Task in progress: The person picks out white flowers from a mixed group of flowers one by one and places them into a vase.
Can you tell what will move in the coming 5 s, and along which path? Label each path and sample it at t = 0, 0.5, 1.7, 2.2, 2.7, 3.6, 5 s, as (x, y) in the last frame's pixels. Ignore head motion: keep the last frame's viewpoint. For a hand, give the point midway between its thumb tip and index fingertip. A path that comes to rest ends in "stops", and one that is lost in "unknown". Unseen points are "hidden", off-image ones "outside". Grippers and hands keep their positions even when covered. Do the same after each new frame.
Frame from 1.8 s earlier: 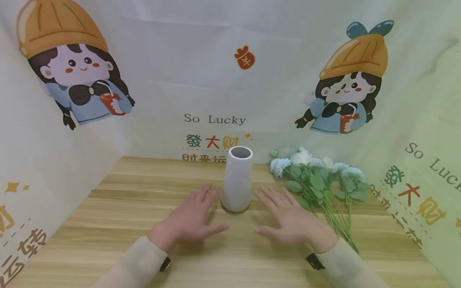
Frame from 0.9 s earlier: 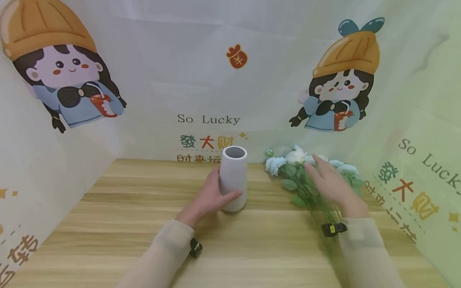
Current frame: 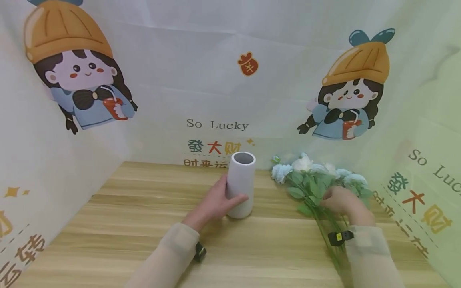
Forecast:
white rose: (310, 175) (311, 176) (312, 148) (304, 135) (295, 126) (304, 109) (252, 125)
right hand: (311, 197) (318, 203) (310, 169) (301, 157) (287, 150) (275, 135) (242, 153)

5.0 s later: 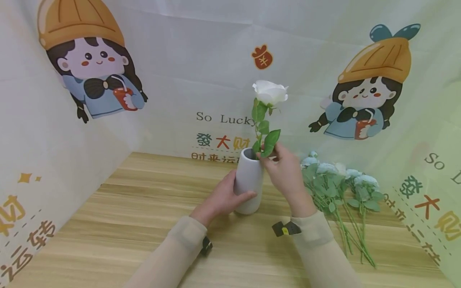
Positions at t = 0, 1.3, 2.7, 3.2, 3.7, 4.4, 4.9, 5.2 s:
white rose: (264, 122) (252, 137) stops
bunch of pale blue flowers: (323, 186) (323, 186) (323, 186) (323, 186) (320, 187) (319, 183) (313, 176) (307, 170)
right hand: (253, 150) (254, 148) (297, 168) (315, 180) (316, 201) (318, 199) (317, 193) (312, 188)

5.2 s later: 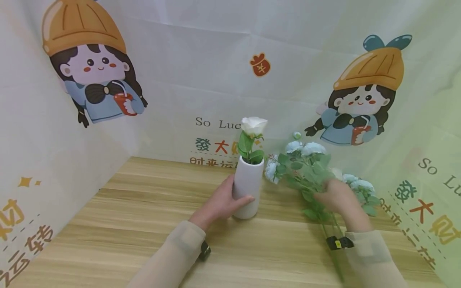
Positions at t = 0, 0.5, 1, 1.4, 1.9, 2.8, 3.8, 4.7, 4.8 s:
bunch of pale blue flowers: (303, 174) (294, 178) (287, 189) (287, 193) stops
white rose: hidden hidden (310, 185) (310, 185) (310, 185) (315, 189) (322, 157) (336, 146) (338, 147)
right hand: (309, 192) (292, 190) (283, 195) (284, 192) (304, 199) (309, 206) (316, 178) (316, 163) (316, 162)

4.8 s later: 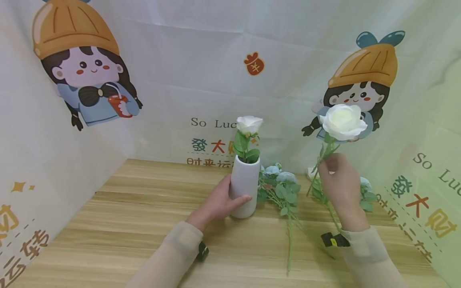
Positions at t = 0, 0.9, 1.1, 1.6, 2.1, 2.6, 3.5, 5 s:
white rose: (332, 145) (339, 130) (341, 128) (355, 128) (355, 133) (339, 130) (282, 135) (252, 127)
right hand: (312, 160) (311, 150) (310, 146) (310, 134) (305, 138) (292, 140) (256, 152) (242, 156)

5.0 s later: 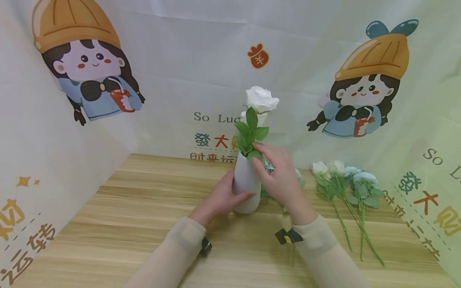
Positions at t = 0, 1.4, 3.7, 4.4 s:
white rose: (327, 186) (327, 186) (324, 184) (314, 166)
right hand: (246, 152) (255, 154) (316, 194) (313, 183)

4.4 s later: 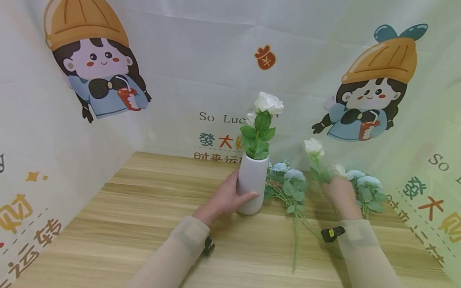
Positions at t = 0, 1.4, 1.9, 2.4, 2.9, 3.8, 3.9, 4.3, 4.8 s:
white rose: (319, 168) (318, 142) (319, 135) (338, 135) (349, 133) (379, 128) (373, 125) (344, 111) (299, 113)
right hand: (317, 185) (311, 158) (312, 153) (315, 147) unknown

